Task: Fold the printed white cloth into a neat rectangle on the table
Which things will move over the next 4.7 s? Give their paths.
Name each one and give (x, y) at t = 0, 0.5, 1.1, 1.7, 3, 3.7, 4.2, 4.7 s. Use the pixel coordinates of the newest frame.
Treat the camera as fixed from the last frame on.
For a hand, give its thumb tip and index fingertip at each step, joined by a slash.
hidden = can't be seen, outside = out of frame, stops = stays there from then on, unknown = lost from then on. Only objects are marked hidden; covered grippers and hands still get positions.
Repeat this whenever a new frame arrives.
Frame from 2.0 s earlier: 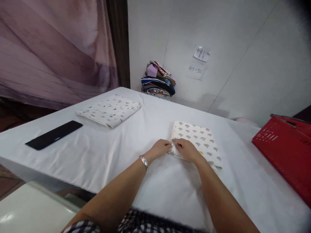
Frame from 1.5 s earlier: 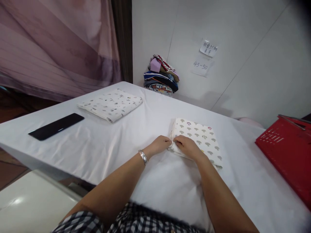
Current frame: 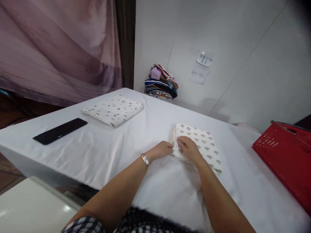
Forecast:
left hand: (171, 153)/(168, 152) (176, 150)/(167, 151) (175, 148)/(167, 151) (175, 147)/(168, 151) (182, 156)/(181, 149) (180, 153)/(181, 152) (178, 154)/(181, 152) (181, 155)/(182, 152)
right hand: (179, 143)/(175, 141) (176, 142)/(172, 137) (173, 132)/(172, 127) (182, 137)/(181, 130) (215, 166)/(218, 156) (220, 169)/(218, 157) (219, 170)/(217, 159) (188, 163)/(189, 150)

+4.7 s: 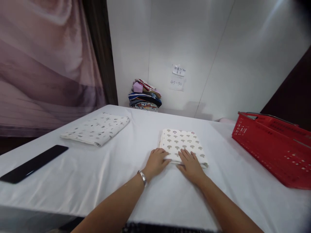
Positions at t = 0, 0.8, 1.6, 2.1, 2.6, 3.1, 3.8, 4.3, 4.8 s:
left hand: (169, 159)/(171, 155) (164, 143)/(162, 145) (165, 152)/(159, 154) (162, 152)/(160, 154) (162, 151)/(161, 154) (160, 152)/(159, 153) (165, 138)/(163, 135) (163, 139)/(162, 135) (166, 136)/(163, 137)

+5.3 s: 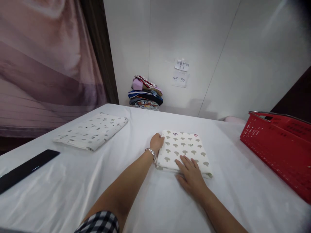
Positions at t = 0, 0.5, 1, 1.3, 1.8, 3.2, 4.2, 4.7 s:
left hand: (163, 138)/(161, 139) (162, 144)/(159, 147) (156, 160)/(155, 164) (157, 162)/(157, 165) (158, 163)/(160, 164) (156, 168)/(154, 171) (162, 164)/(153, 171) (160, 162)/(158, 170)
right hand: (180, 175)/(176, 161) (180, 175)/(176, 161) (179, 170)/(175, 162) (169, 168)/(165, 162) (166, 166)/(162, 163) (163, 135)/(164, 133) (162, 133)/(162, 130) (167, 157)/(165, 149)

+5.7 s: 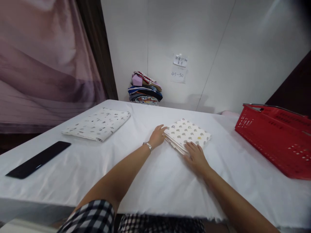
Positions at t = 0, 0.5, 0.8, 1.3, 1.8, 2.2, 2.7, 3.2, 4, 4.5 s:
left hand: (162, 135)/(167, 127) (173, 150)/(174, 147) (179, 146)/(179, 145) (181, 143)/(180, 146) (180, 146)/(179, 149) (182, 148)/(182, 146) (182, 145)/(182, 147) (182, 146)/(182, 147) (179, 144)/(180, 147) (179, 146)/(183, 149)
right hand: (185, 155)/(183, 146) (207, 154)/(200, 146) (199, 148)/(194, 145) (199, 147)/(195, 146) (201, 149)/(196, 149) (199, 150)/(195, 147) (200, 148)/(196, 147) (199, 148)/(195, 146) (198, 147)/(194, 145) (197, 146)/(193, 144)

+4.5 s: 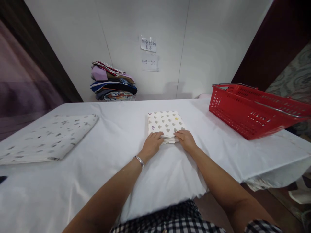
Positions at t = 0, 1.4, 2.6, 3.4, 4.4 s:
left hand: (158, 140)/(162, 142) (166, 137)/(168, 140) stops

